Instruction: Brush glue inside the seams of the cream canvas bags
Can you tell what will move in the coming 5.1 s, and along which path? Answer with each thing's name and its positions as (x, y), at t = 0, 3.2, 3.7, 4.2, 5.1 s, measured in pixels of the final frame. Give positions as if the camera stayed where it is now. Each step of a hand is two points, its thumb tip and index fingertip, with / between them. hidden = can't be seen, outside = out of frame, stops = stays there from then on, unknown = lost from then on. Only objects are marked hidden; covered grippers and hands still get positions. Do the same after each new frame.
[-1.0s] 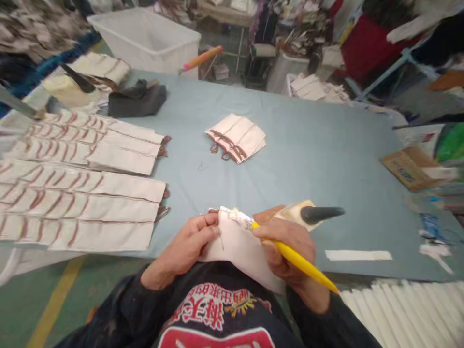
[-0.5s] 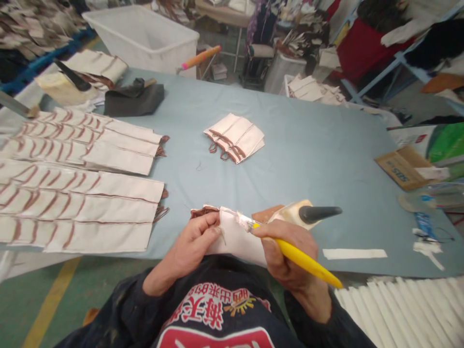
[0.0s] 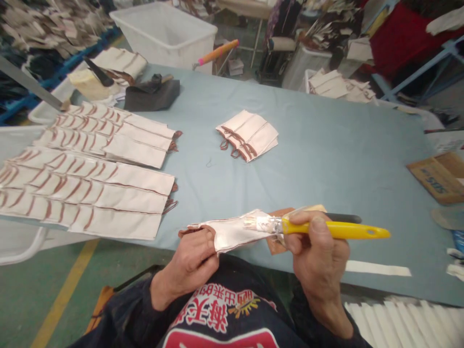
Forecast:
yellow-handled glue brush: (312, 227) hidden hidden hidden (269, 184)
cream canvas bag with brown trim: (228, 232) (147, 206) (136, 207) stops
cream canvas bag with brown trim: (245, 133) (245, 133) (248, 126) (247, 142) (240, 216)
left hand: (213, 247)/(217, 264) (157, 174)/(159, 174) (241, 132)/(241, 136) unknown

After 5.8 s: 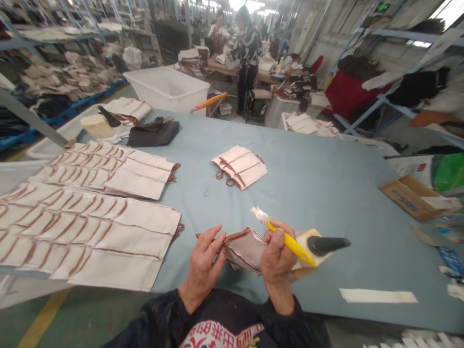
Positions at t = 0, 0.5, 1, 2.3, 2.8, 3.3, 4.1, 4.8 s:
yellow-handled glue brush: (281, 235) (278, 234) (281, 250) outside (330, 338) (331, 273) (321, 292) (287, 243)
cream canvas bag with brown trim: (243, 251) (248, 252) (262, 264) (249, 265) (254, 263) (261, 261) (264, 255) (269, 259)
left hand: (219, 246)/(227, 235) (223, 248)/(225, 249) (237, 265)/(234, 270) (233, 283)/(235, 302) (237, 284)/(243, 300) (246, 282)/(254, 294) (243, 275)/(250, 295) (245, 256)/(247, 263)
right hand: (280, 230)/(270, 225) (276, 230)/(268, 221) (277, 248)/(266, 235) (292, 332)/(271, 329) (309, 314)/(287, 317) (322, 258)/(304, 274) (320, 277)/(295, 290) (291, 225)/(279, 241)

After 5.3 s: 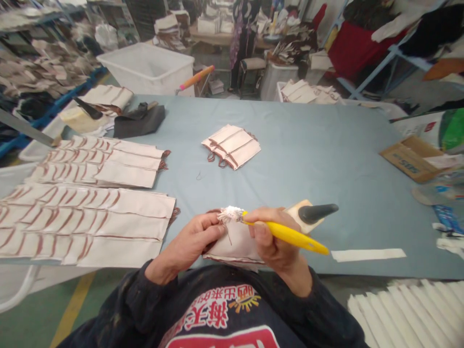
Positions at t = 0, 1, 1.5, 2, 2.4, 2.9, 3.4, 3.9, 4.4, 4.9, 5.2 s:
yellow-handled glue brush: (273, 229) (258, 213) (273, 241) (294, 253) (270, 224) (255, 241) (249, 210) (252, 199) (290, 218) (281, 206) (276, 206)
cream canvas bag with brown trim: (236, 242) (235, 246) (240, 254) (238, 249) (236, 246) (227, 245) (226, 234) (230, 227) (239, 235) (232, 231) (227, 231)
left hand: (232, 229)/(229, 237) (229, 238)/(225, 241) (234, 239)/(232, 243) (230, 236)/(225, 240) (229, 234)/(224, 237) (222, 227)/(220, 234) (220, 220)/(215, 226) (211, 230)/(207, 233) (200, 222)/(204, 236) (204, 236)/(198, 245) (204, 246)/(202, 255)
right hand: (256, 221)/(244, 222) (260, 215)/(244, 211) (255, 234)/(244, 236) (277, 249)/(261, 240) (261, 220)/(252, 210) (242, 242)/(234, 236) (244, 212)/(238, 203) (248, 198)/(244, 196) (285, 214)/(274, 208) (282, 201)/(270, 200) (272, 203)/(266, 198)

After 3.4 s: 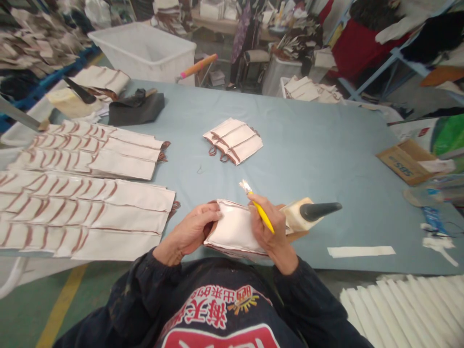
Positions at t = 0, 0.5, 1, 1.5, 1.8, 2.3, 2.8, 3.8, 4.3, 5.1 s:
yellow-handled glue brush: (257, 206) (258, 195) (302, 215) (296, 203) (287, 202) (326, 252) (298, 234) (294, 236) (291, 252) (304, 232)
cream canvas bag with brown trim: (234, 229) (234, 222) (246, 231) (242, 226) (235, 227) (223, 223) (227, 221) (227, 222) (227, 223) (241, 224)
left hand: (229, 216)/(223, 222) (215, 225)/(210, 228) (204, 217)/(206, 231) (211, 231)/(204, 240) (210, 241)/(208, 250) (211, 226)/(204, 235) (221, 223)/(211, 234) unknown
right hand: (251, 207)/(245, 199) (254, 194)/(248, 191) (298, 211)/(285, 204) (299, 198)/(282, 196) (284, 199)/(275, 194) (336, 248)/(320, 246) (298, 229)/(285, 234) (292, 235)/(288, 233) (291, 258)/(282, 247) (312, 222)/(289, 229)

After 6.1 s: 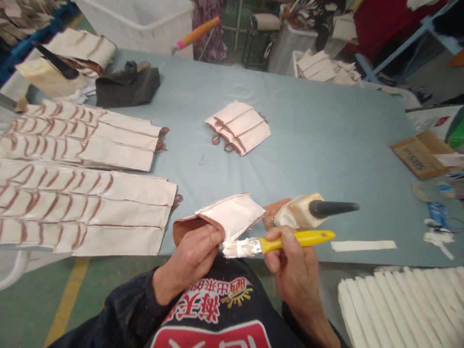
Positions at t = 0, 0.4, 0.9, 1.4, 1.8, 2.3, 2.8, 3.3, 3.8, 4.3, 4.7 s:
yellow-handled glue brush: (277, 243) (273, 227) (267, 229) (298, 220) (305, 223) (272, 234) (270, 225) (290, 228) (308, 249) (288, 261) (271, 236)
cream canvas bag with brown trim: (223, 218) (229, 214) (235, 218) (249, 231) (240, 225) (230, 225) (229, 222) (239, 240) (243, 255) (237, 270) (234, 275)
left hand: (214, 239)/(225, 250) (219, 236)/(227, 247) (226, 238)/(239, 244) (236, 223)/(239, 227) (232, 234)/(239, 241) (223, 242)/(236, 249) (222, 240)/(237, 241) (232, 231)/(225, 230) (235, 249)/(236, 244) (236, 261)/(236, 255) (231, 281)/(235, 263)
right hand: (286, 225)/(269, 239) (283, 212)/(267, 225) (281, 210)/(265, 223) (312, 208)/(290, 217) (317, 211)/(295, 220) (285, 218)/(269, 226) (283, 214)/(270, 222) (302, 216)/(280, 226) (314, 253)/(286, 242) (297, 267)/(272, 253) (266, 237)/(258, 223)

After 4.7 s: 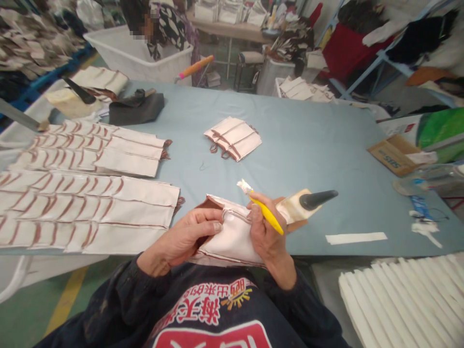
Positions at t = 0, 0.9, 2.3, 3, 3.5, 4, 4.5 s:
yellow-handled glue brush: (260, 206) (287, 222) (277, 234) (305, 218) (288, 210) (287, 213) (276, 203)
cream canvas bag with brown trim: (232, 234) (223, 242) (229, 218) (250, 233) (245, 227) (243, 227) (242, 224)
left hand: (229, 229)/(232, 226) (218, 250)/(216, 266) (224, 236)/(232, 245) (238, 216)/(229, 225) (237, 213)/(228, 221) (236, 209)/(228, 218) (234, 208)/(230, 215)
right hand: (256, 206)/(250, 198) (294, 211)/(276, 217) (284, 224)/(265, 236) (311, 211)/(288, 217) (290, 212)/(271, 207) (279, 213)/(266, 210) (277, 204)/(262, 200)

